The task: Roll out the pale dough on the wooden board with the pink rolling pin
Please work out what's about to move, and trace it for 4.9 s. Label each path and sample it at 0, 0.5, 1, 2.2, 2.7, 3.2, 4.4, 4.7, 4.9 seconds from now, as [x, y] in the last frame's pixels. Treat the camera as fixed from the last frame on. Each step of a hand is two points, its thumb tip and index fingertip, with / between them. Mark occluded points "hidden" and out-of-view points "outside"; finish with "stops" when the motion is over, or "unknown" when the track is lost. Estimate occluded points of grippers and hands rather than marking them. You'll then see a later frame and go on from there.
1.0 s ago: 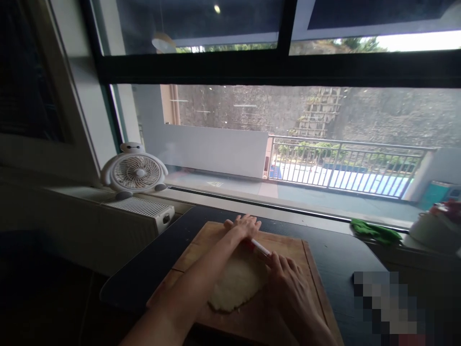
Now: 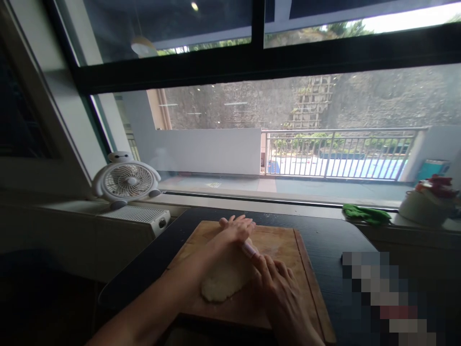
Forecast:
pink rolling pin: [248, 247] [248, 248] [244, 252] [232, 258] [255, 241] [264, 236] [265, 240] [261, 237] [256, 241]
pale dough: [228, 275] [228, 275] [228, 275] [228, 275] [228, 275] [230, 264] [234, 240] [226, 257] [218, 267]
left hand: [253, 224]/[253, 224] [250, 229]/[249, 231] [244, 231]/[247, 229] [232, 240]/[235, 228] [266, 213]/[264, 212] [231, 238]/[229, 235] [222, 221]/[223, 223] [210, 244]/[210, 246] [201, 255]/[201, 252]
right hand: [270, 277]/[255, 253] [263, 274]/[254, 259] [254, 282]/[245, 258] [243, 290]/[232, 267] [268, 259]/[264, 257] [276, 255]/[275, 251] [277, 257]/[275, 249] [275, 258]/[275, 253] [274, 259]/[274, 259]

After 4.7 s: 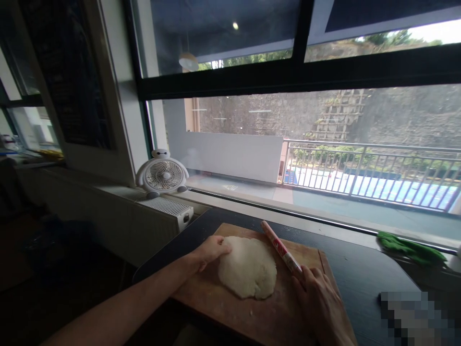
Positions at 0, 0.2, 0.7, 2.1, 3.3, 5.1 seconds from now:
pink rolling pin: [284, 252] [279, 255] [249, 259] [245, 262] [257, 252] [270, 255]
pale dough: [247, 266] [239, 275] [238, 280] stops
left hand: [232, 250]/[231, 251] [222, 258]/[222, 255] [246, 234]/[244, 232] [235, 239]/[235, 231] [253, 224]/[250, 222] unknown
right hand: [299, 278]/[298, 272] [298, 280]/[297, 279] [271, 277]/[267, 270] [270, 284]/[264, 272] [287, 276]/[276, 261] [304, 290]/[288, 270]

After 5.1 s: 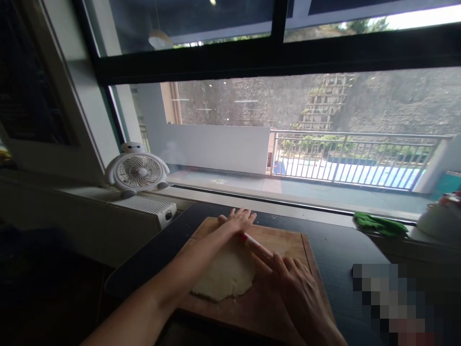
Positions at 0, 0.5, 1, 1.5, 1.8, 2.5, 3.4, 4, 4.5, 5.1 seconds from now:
pink rolling pin: [254, 244] [242, 256] [248, 250] [237, 259] [237, 252] [231, 260] [227, 267] [220, 269] [225, 266] [238, 252]
right hand: [285, 273]/[271, 256] [269, 283]/[257, 268] [279, 286]/[262, 262] [261, 289]/[248, 273] [260, 284]/[248, 266] [251, 296]/[239, 276] [248, 306]/[237, 283] [250, 306]/[236, 289] [265, 305]/[251, 284] [265, 279]/[262, 271]

